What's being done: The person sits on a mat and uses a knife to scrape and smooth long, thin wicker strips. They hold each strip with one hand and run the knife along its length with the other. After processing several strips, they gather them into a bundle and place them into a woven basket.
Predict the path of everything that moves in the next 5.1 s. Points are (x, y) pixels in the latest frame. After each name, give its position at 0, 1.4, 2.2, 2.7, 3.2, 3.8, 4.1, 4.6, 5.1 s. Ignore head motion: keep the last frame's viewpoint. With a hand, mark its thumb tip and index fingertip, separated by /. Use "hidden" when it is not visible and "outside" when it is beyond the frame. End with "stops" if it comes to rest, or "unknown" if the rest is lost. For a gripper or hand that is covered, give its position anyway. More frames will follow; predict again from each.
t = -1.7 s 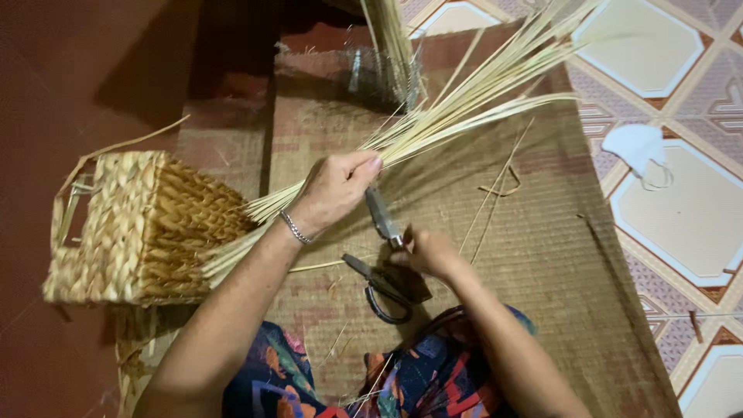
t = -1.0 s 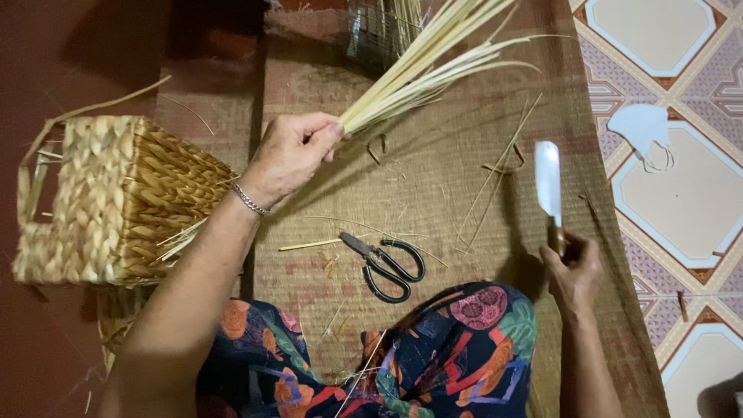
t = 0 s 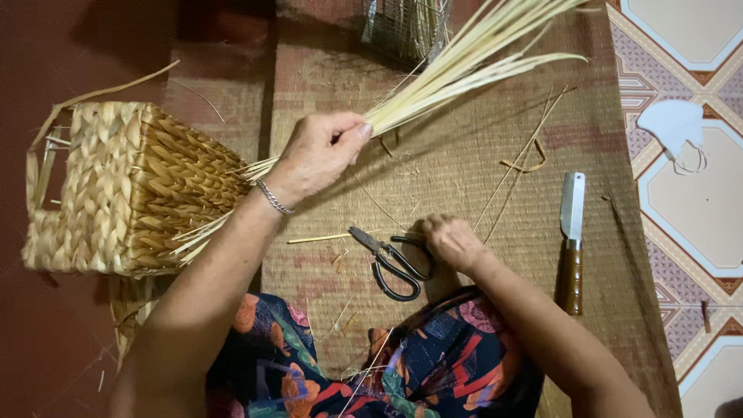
large bundle of wicker strips: (374, 122) (408, 149) (410, 177) (415, 192) (422, 198) (409, 164) (354, 138) (328, 128) (391, 176)
short wicker strip: (318, 238) (401, 145) (397, 167) (415, 186) (418, 193) (398, 163) (415, 340) stops
thin wicker tying strip: (381, 207) (381, 207) (381, 207) (381, 207) (393, 212) (401, 216) (403, 217) (426, 209) (418, 218)
left hand: (367, 129)/(372, 134) (391, 150)/(393, 155) (395, 177)/(396, 182) (402, 196)/(396, 200) (412, 191)/(401, 203) (391, 168)/(385, 185) (344, 135)/(341, 162) (322, 128)/(312, 90) (377, 180)/(377, 156)
right hand: (435, 235)/(433, 227) (430, 184)/(427, 184) (428, 190)/(430, 193) (418, 176)/(431, 172) (425, 223)/(422, 200) (428, 205)/(424, 186) (417, 229)/(425, 225) (428, 218)/(429, 215) (420, 223)/(418, 221)

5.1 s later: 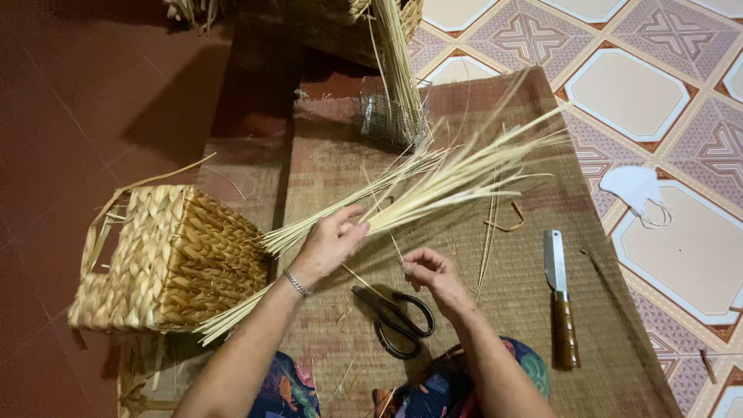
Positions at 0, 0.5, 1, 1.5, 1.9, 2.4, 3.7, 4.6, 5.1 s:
large bundle of wicker strips: (377, 223) (372, 218) (377, 232) (383, 259) (385, 239) (394, 226) (435, 233) (456, 236) (448, 232)
thin wicker tying strip: (401, 255) (394, 266) (392, 250) (389, 255) (383, 234) (394, 243) (416, 233) (435, 246) (432, 241)
left hand: (365, 227)/(365, 208) (360, 214)/(365, 221) (365, 233)/(366, 235) (384, 264)/(387, 257) (369, 242)/(376, 236) (383, 234)/(385, 226) (409, 228)/(408, 237) (426, 251)/(420, 243) (416, 231)/(413, 233)
right hand: (406, 265)/(405, 263) (400, 275)/(400, 274) (408, 262)/(410, 264) (400, 218)/(394, 227) (390, 198)/(391, 191) (400, 257)/(392, 257) (429, 239)/(421, 235) (436, 247)/(434, 238) (434, 245)/(431, 237)

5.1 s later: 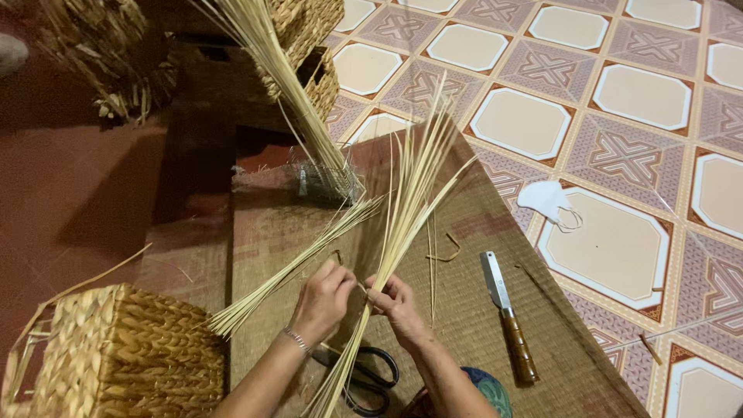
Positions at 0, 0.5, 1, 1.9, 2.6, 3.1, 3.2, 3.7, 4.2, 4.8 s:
large bundle of wicker strips: (382, 276) (380, 278) (379, 278) (376, 277) (366, 254) (276, 197) (271, 195) (215, 110) (229, 94) (252, 63)
thin wicker tying strip: (363, 289) (368, 289) (370, 290) (364, 291) (358, 296) (301, 246) (298, 232) (232, 120) (231, 94) (238, 52)
left hand: (352, 282)/(350, 285) (356, 279)/(352, 287) (361, 294)/(356, 305) (352, 294)/(350, 313) (379, 262)/(378, 268) (293, 210)/(298, 216) (294, 220)/(294, 212) (255, 124)/(256, 127) (258, 92)/(250, 94) (266, 56)/(257, 58)
right hand: (370, 292)/(367, 285) (370, 290)/(367, 283) (369, 293)/(365, 282) (367, 291)/(361, 272) (350, 316)/(343, 309) (344, 327)/(345, 330) (349, 299)/(351, 307) (375, 266)/(387, 242) (390, 256)/(392, 247) (387, 256)/(387, 249)

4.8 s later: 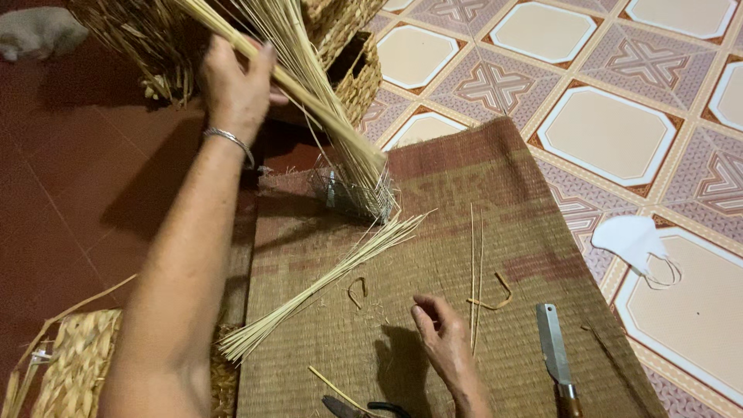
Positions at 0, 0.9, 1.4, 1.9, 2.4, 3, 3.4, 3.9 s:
large bundle of wicker strips: (255, 56) (292, 88) (331, 45) (311, 70) (321, 86) (328, 104) (314, 117) (314, 117)
thin wicker tying strip: (238, 41) (286, 74) (330, 41) (298, 38) (318, 72) (328, 97) (311, 101) (311, 101)
small bundle of wicker strips: (323, 282) (323, 282) (323, 282) (323, 282) (323, 282) (323, 282) (323, 282) (293, 289)
pair of thin wicker strips: (477, 279) (477, 279) (477, 279) (477, 279) (477, 279) (477, 279) (477, 279) (463, 307)
left hand: (268, 49)/(257, 52) (304, 102)/(295, 106) (326, 75)/(316, 82) (304, 58)/(295, 56) (330, 97)/(325, 93) (343, 112)/(335, 108) (304, 165)/(279, 128) (279, 301)/(280, 288)
right hand: (416, 310)/(417, 298) (371, 233)/(397, 170) (350, 152)/(350, 154) (344, 160)/(338, 163) (345, 167)/(354, 143) (394, 205)/(394, 199) (452, 276)/(464, 276) (459, 328)/(465, 330)

